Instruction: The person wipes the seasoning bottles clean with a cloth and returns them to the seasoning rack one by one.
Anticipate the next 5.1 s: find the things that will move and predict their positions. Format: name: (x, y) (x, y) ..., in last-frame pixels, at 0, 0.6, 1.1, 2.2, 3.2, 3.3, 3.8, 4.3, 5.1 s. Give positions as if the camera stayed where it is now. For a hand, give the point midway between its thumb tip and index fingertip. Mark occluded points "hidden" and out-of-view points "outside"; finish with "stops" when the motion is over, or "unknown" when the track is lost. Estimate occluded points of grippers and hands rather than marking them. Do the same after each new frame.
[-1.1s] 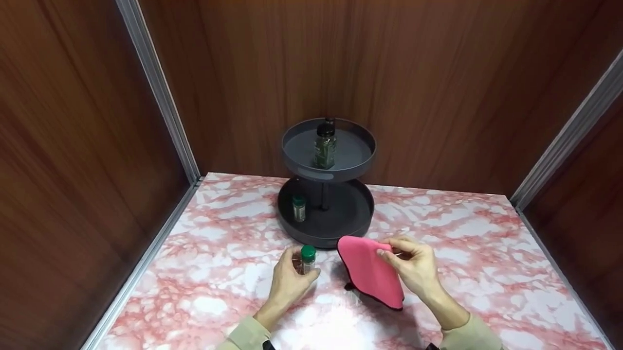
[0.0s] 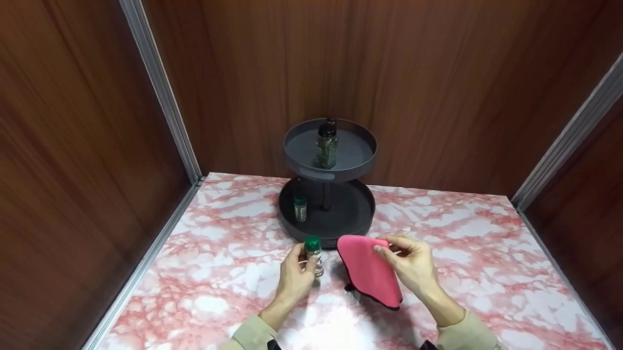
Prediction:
green-capped seasoning bottle with white label: (313, 255) (341, 250) (344, 242) (345, 241) (343, 241) (344, 243) (340, 234) (336, 230) (338, 227)
pink cloth with black trim: (371, 269) (364, 259) (364, 256) (366, 253) (363, 260) (364, 258) (362, 270) (358, 270) (353, 272)
left hand: (321, 249) (348, 244) (352, 236) (354, 234) (351, 234) (352, 236) (346, 228) (343, 226) (344, 223)
right hand: (381, 240) (368, 226) (362, 233) (364, 221) (361, 229) (362, 228) (366, 243) (376, 240) (371, 240)

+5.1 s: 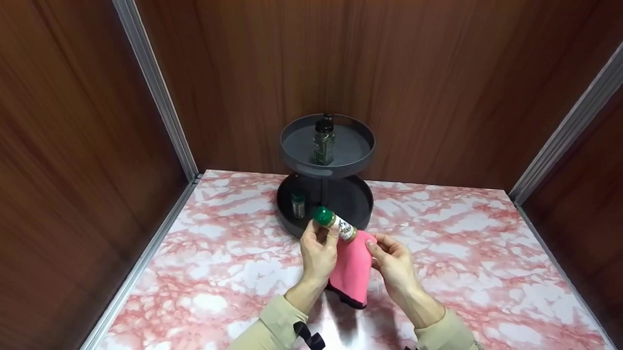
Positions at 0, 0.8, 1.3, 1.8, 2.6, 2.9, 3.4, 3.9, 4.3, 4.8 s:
green-capped seasoning bottle with white label: (336, 224) (339, 227) (346, 233) (332, 231) (330, 225) (329, 219) (325, 211) (326, 207) (329, 206) (330, 204)
pink cloth with black trim: (351, 268) (357, 267) (360, 265) (371, 267) (414, 268) (423, 268) stops
left hand: (342, 219) (345, 222) (352, 227) (339, 226) (338, 220) (336, 214) (331, 207) (332, 201) stops
right hand: (369, 236) (372, 235) (376, 232) (390, 233) (442, 239) (451, 242) (455, 245) (407, 233) (360, 230) (345, 226)

